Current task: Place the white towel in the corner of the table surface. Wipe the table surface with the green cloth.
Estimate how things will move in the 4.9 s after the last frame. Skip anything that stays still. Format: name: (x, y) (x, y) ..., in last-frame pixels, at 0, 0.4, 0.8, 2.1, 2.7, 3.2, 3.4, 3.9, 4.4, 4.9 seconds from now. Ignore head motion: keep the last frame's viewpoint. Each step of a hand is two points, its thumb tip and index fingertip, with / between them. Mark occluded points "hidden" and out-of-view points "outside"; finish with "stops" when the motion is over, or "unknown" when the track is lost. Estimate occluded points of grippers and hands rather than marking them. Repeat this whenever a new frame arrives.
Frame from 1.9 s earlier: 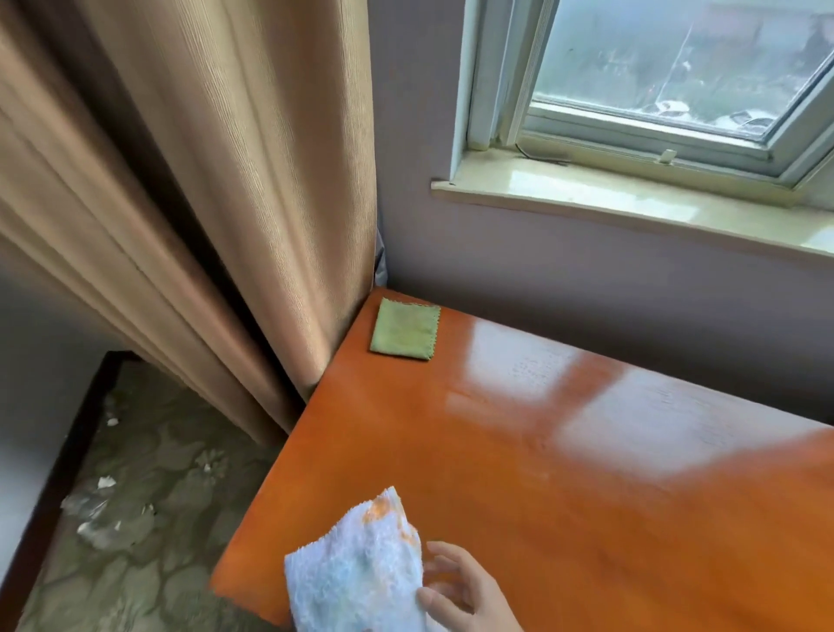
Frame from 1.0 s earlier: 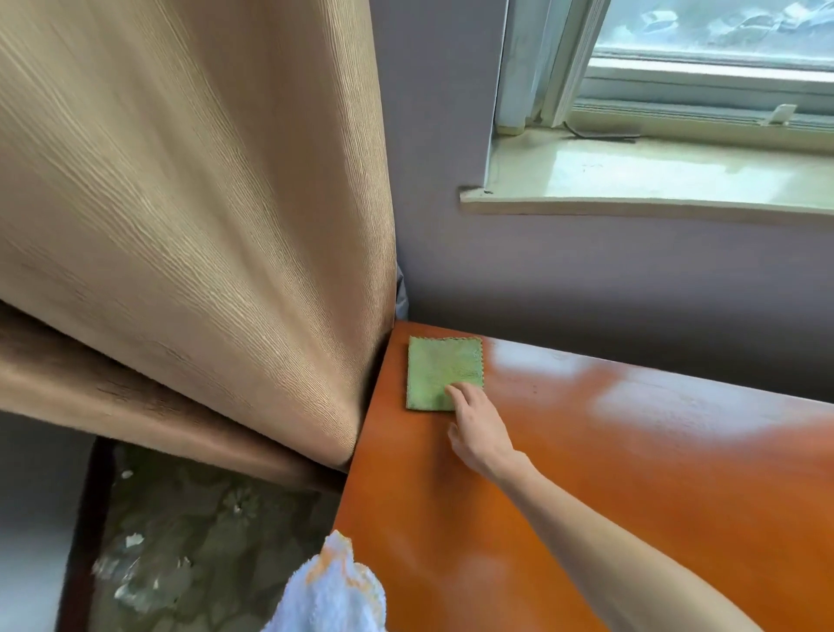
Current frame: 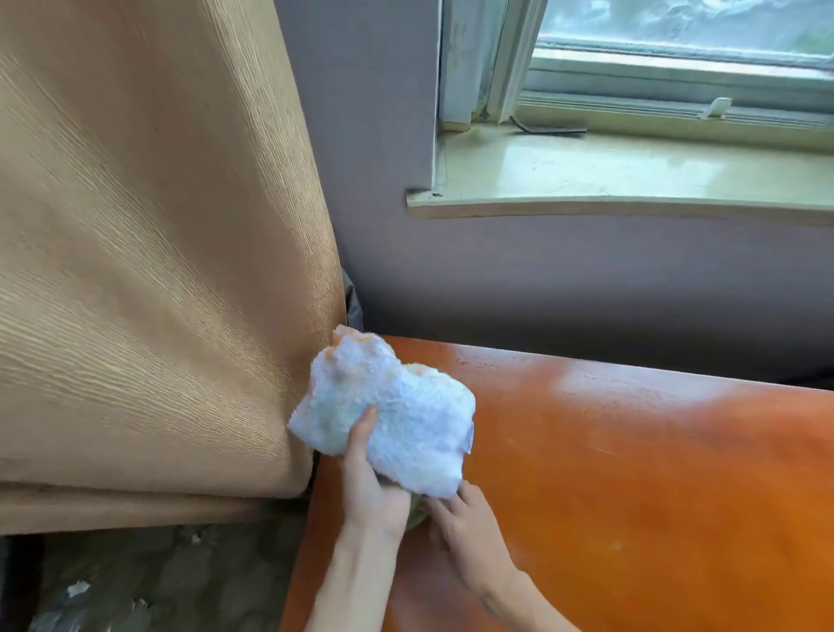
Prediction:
white fluffy towel: (387, 410) (394, 350) (412, 350) (404, 372) stops
green cloth: (416, 512) (431, 481) (437, 478) outside outside outside outside outside outside outside
left hand: (382, 405)/(391, 390) (405, 335)/(385, 337) (415, 334)/(386, 345) outside outside outside outside outside outside outside
right hand: (437, 533)/(417, 528) (438, 526)/(434, 519) (443, 525)/(430, 514) outside outside outside outside outside outside outside

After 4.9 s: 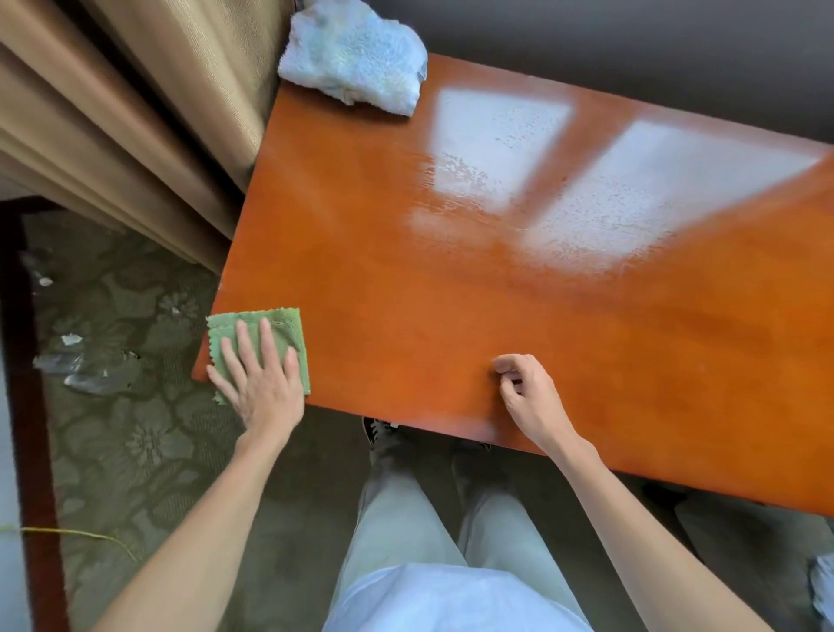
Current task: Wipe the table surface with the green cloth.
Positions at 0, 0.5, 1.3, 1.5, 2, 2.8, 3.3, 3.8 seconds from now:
green cloth: (257, 353) (501, 382) (385, 384) (485, 397) (453, 301) (563, 376) (414, 292) (578, 418)
left hand: (287, 353)/(261, 324) (531, 416)/(522, 366) (420, 387)/(386, 358) (519, 407)/(492, 368) (484, 306)/(459, 271) (593, 404)/(585, 358) (445, 295)/(419, 262) (609, 426)/(589, 385)
right hand: (508, 375)/(492, 365) (565, 378)/(550, 365) (594, 372)/(578, 359) (597, 372)/(581, 358) (631, 373)/(617, 357) (646, 375)/(649, 345) (643, 377)/(648, 346) (681, 389)/(679, 359)

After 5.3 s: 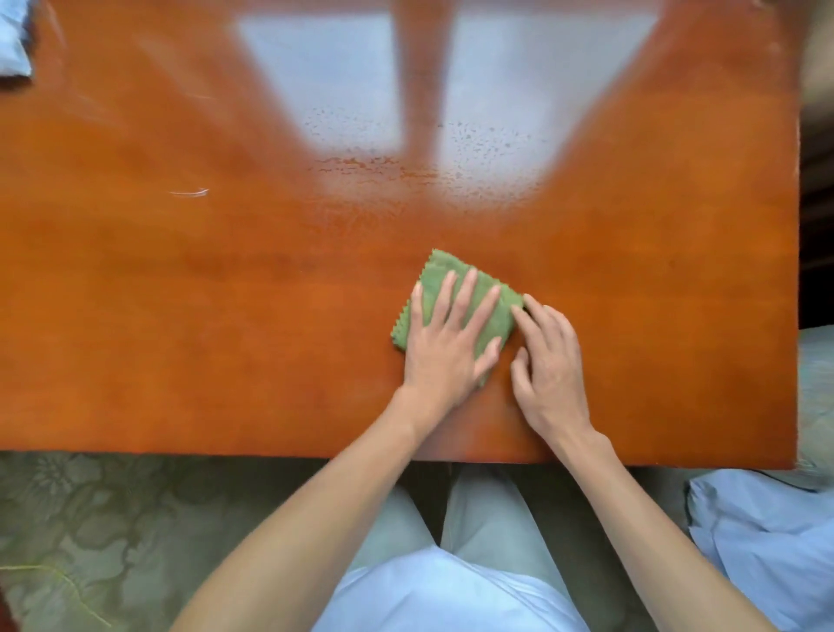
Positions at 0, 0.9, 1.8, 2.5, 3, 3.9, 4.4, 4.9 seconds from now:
green cloth: (456, 314) (420, 414) (360, 320) (597, 316) (454, 367) (542, 260) (673, 420) (641, 218)
left hand: (491, 339)/(485, 290) (457, 415)/(431, 374) (396, 317)/(368, 279) (632, 335)/(623, 287) (489, 358)/(452, 324) (583, 263)/(551, 224) (714, 446)/(703, 395) (678, 230)/(662, 186)
right hand: (526, 349)/(520, 304) (608, 328)/(614, 291) (616, 328)/(615, 293) (714, 366)/(705, 331) (737, 349)/(730, 314) (763, 344)/(758, 308) (778, 336)/(767, 303) (815, 322)/(806, 289)

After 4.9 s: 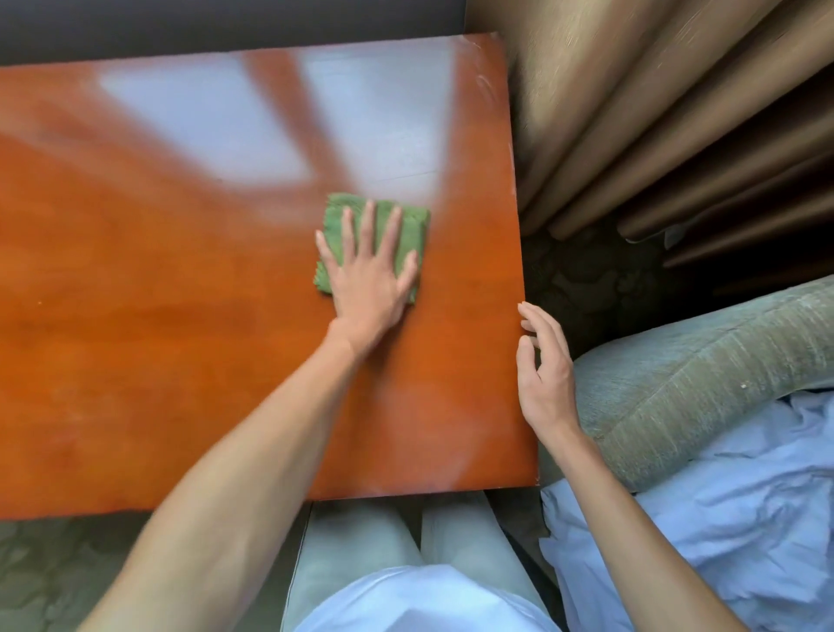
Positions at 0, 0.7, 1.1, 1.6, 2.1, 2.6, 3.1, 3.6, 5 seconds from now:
green cloth: (373, 249) (441, 456) (317, 295) (397, 239) (76, 276) (391, 242) (402, 251) outside outside
left hand: (407, 258)/(392, 216) (465, 493)/(480, 447) (353, 292)/(333, 260) (430, 248)/(417, 206) (114, 259)/(85, 239) (430, 250)/(417, 208) (432, 265)/(427, 224) (11, 297)/outside outside
right hand: (527, 337)/(519, 305) (513, 324)/(516, 289) (494, 260)/(509, 227) (459, 261)/(458, 223) (390, 255)/(389, 215) (458, 273)/(464, 234) (460, 273)/(459, 235) (265, 254)/(273, 218) (219, 252)/(229, 212)

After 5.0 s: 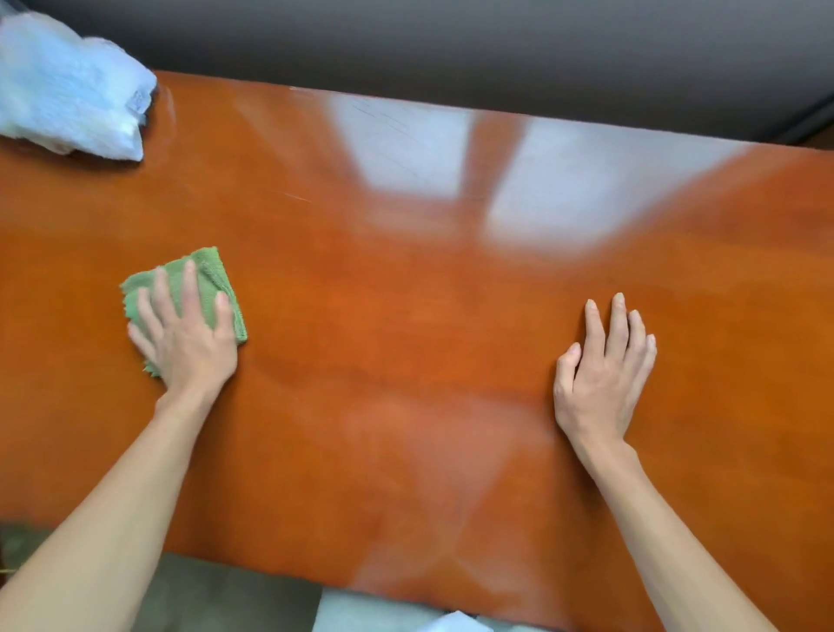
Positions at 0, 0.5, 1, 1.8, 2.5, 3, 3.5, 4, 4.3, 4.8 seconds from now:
green cloth: (185, 310) (488, 334) (275, 316) (210, 297) (183, 422) (12, 277) (159, 235) (296, 161) (188, 129) (402, 150)
left hand: (221, 298)/(193, 270) (528, 356)/(521, 307) (312, 327)/(302, 283) (236, 318)/(242, 272) (218, 443)/(213, 391) (51, 267)/(37, 236) (197, 230)/(184, 195) (329, 177)/(329, 135) (219, 128)/(206, 97) (428, 168)/(433, 125)
right hand: (581, 345)/(600, 303) (580, 347)/(599, 304) (443, 330)/(449, 286) (292, 308)/(283, 269) (295, 307)/(287, 268) (315, 269)/(314, 244) (447, 214)/(445, 192) (447, 213)/(444, 187) stops

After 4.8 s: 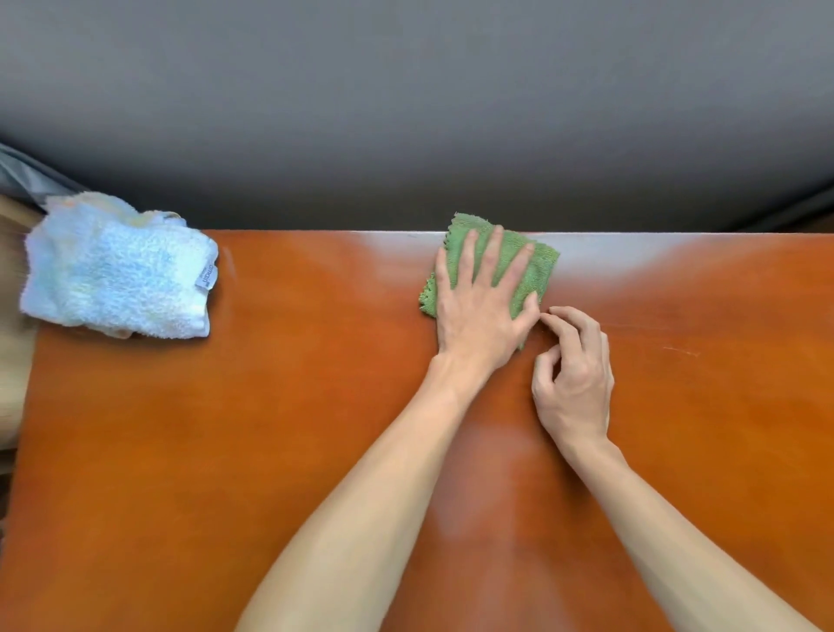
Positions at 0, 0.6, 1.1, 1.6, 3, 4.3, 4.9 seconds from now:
green cloth: (489, 279) (349, 352) (546, 298) (451, 308) (699, 359) (499, 277) (789, 361)
left hand: (524, 298)/(519, 250) (388, 342)/(360, 304) (596, 301)/(578, 258) (491, 301)/(453, 262) (738, 373)/(728, 317) (538, 278)/(504, 237) outside/(824, 328)
right hand: (555, 349)/(548, 315) (556, 352)/(546, 318) (784, 333)/(769, 305) (772, 336)/(763, 308) (794, 336)/(777, 306) outside outside

